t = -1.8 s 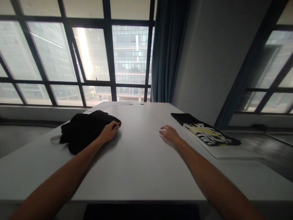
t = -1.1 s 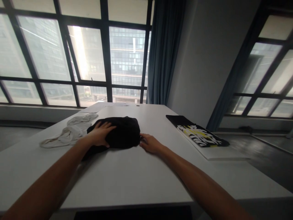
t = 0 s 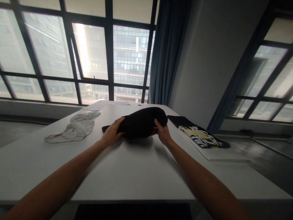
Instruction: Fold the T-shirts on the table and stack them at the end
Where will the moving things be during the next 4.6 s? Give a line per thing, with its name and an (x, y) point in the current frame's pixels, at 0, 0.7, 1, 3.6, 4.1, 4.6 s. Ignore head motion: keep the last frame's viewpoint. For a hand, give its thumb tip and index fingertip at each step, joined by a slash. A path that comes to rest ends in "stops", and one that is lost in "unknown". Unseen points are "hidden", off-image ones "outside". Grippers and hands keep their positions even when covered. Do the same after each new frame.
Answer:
black T-shirt with pink lettering: (139, 123) (126, 130) (140, 141) (132, 129) stops
left hand: (125, 133)/(126, 118) (100, 116)/(96, 111) (107, 132)/(104, 129) (110, 123)/(109, 120) (96, 147)/(99, 142) (86, 144)/(88, 142)

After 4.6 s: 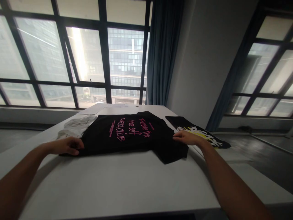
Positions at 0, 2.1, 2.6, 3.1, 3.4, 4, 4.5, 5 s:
black T-shirt with pink lettering: (129, 134) (130, 135) (130, 134) (131, 141) (131, 143) (128, 141) (130, 141) (127, 141)
left hand: (78, 153)/(81, 150) (76, 145)/(71, 141) (72, 131)/(72, 129) (67, 144)/(61, 150) (83, 148)/(82, 145) (84, 135)/(82, 133) (102, 145)/(104, 139) (105, 135)/(106, 132)
right hand: (171, 138)/(176, 142) (181, 145)/(182, 143) (179, 136)/(180, 138) (185, 146)/(188, 142) (173, 136)/(176, 134) (174, 127)/(173, 124) (162, 138)/(163, 132) (156, 129)/(155, 128)

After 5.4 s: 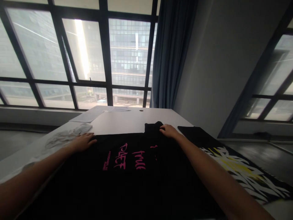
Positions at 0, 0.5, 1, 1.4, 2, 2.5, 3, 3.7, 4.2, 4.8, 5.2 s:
black T-shirt with pink lettering: (128, 171) (126, 169) (128, 187) (126, 189) (129, 186) (126, 183) (113, 167) (116, 156) (125, 164) (155, 209) (152, 201)
left hand: (96, 140)/(95, 136) (94, 136)/(98, 136) (72, 167)/(79, 162) (65, 167)/(73, 162) (83, 183)/(89, 165) (83, 179)/(88, 163) (87, 175)/(88, 162) (69, 192)/(85, 171) (89, 191)/(94, 186) outside outside/(134, 216)
right hand: (160, 131)/(159, 129) (161, 131)/(158, 127) (197, 181)/(189, 160) (195, 169)/(185, 162) (183, 186)/(195, 175) (166, 185)/(176, 171) (149, 144)/(152, 136) (155, 133)/(156, 124) (140, 177)/(136, 179) (183, 190)/(181, 188) outside/(170, 192)

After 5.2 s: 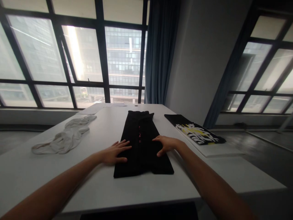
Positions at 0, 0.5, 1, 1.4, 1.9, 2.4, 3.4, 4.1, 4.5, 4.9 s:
black T-shirt with pink lettering: (141, 141) (141, 142) (143, 148) (141, 135) (142, 135) (141, 135) (142, 155) (141, 151) (133, 130) (132, 139)
left hand: (126, 162)/(132, 148) (116, 162)/(124, 157) (124, 155)/(124, 157) (124, 135)/(121, 130) (124, 141)/(125, 134) (117, 148)/(126, 145) (113, 164)/(125, 149) (117, 149)/(125, 150) (117, 132)/(116, 136) (118, 141)/(115, 132)
right hand: (158, 158)/(152, 141) (172, 156)/(160, 142) (168, 155)/(164, 155) (159, 133)/(160, 131) (161, 144)/(159, 141) (164, 146)/(156, 138) (169, 150)/(157, 141) (160, 145)/(155, 145) (152, 128)/(151, 129) (151, 139)/(150, 131)

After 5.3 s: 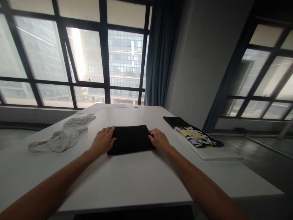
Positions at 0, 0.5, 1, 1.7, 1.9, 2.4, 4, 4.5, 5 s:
black T-shirt with pink lettering: (131, 139) (130, 139) (131, 139) (132, 139) (133, 139) (133, 138) (175, 119) (178, 119) (178, 119)
white T-shirt: (65, 134) (65, 134) (65, 134) (65, 134) (65, 134) (65, 134) (65, 134) (73, 125) (138, 139)
left hand: (117, 137)/(116, 127) (121, 142)/(121, 136) (116, 137)/(114, 134) (117, 139)/(113, 132) (119, 142)/(114, 135) (118, 140)/(116, 132) (112, 136)/(113, 133) (80, 128)/(71, 129) (135, 151)/(138, 143)
right hand: (148, 136)/(147, 132) (139, 143)/(140, 137) (147, 136)/(150, 130) (150, 137)/(151, 133) (144, 130)/(148, 130) (140, 123)/(140, 126) (183, 118)/(189, 112) (158, 127)/(159, 122) (149, 139)/(144, 131)

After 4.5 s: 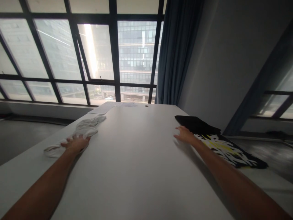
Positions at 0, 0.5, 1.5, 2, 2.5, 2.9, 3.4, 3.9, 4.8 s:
white T-shirt: (84, 130) (151, 151) (143, 147) (148, 147) (133, 156) (130, 164) (131, 162) (132, 159) (139, 157)
left hand: (89, 135)/(82, 135) (148, 172)/(152, 160) (112, 129)/(110, 125) (121, 154)/(123, 150) (106, 114)/(104, 114) (118, 149)/(115, 141) (116, 141)/(115, 139) (121, 118)/(120, 117) (126, 135)/(123, 129)
right hand: (175, 136)/(176, 129) (165, 152)/(158, 141) (181, 148)/(180, 147) (184, 150)/(184, 148) (175, 134)/(176, 132) (174, 156)/(171, 146) (173, 153)/(174, 152) (171, 146)/(173, 147) (165, 134)/(166, 134)

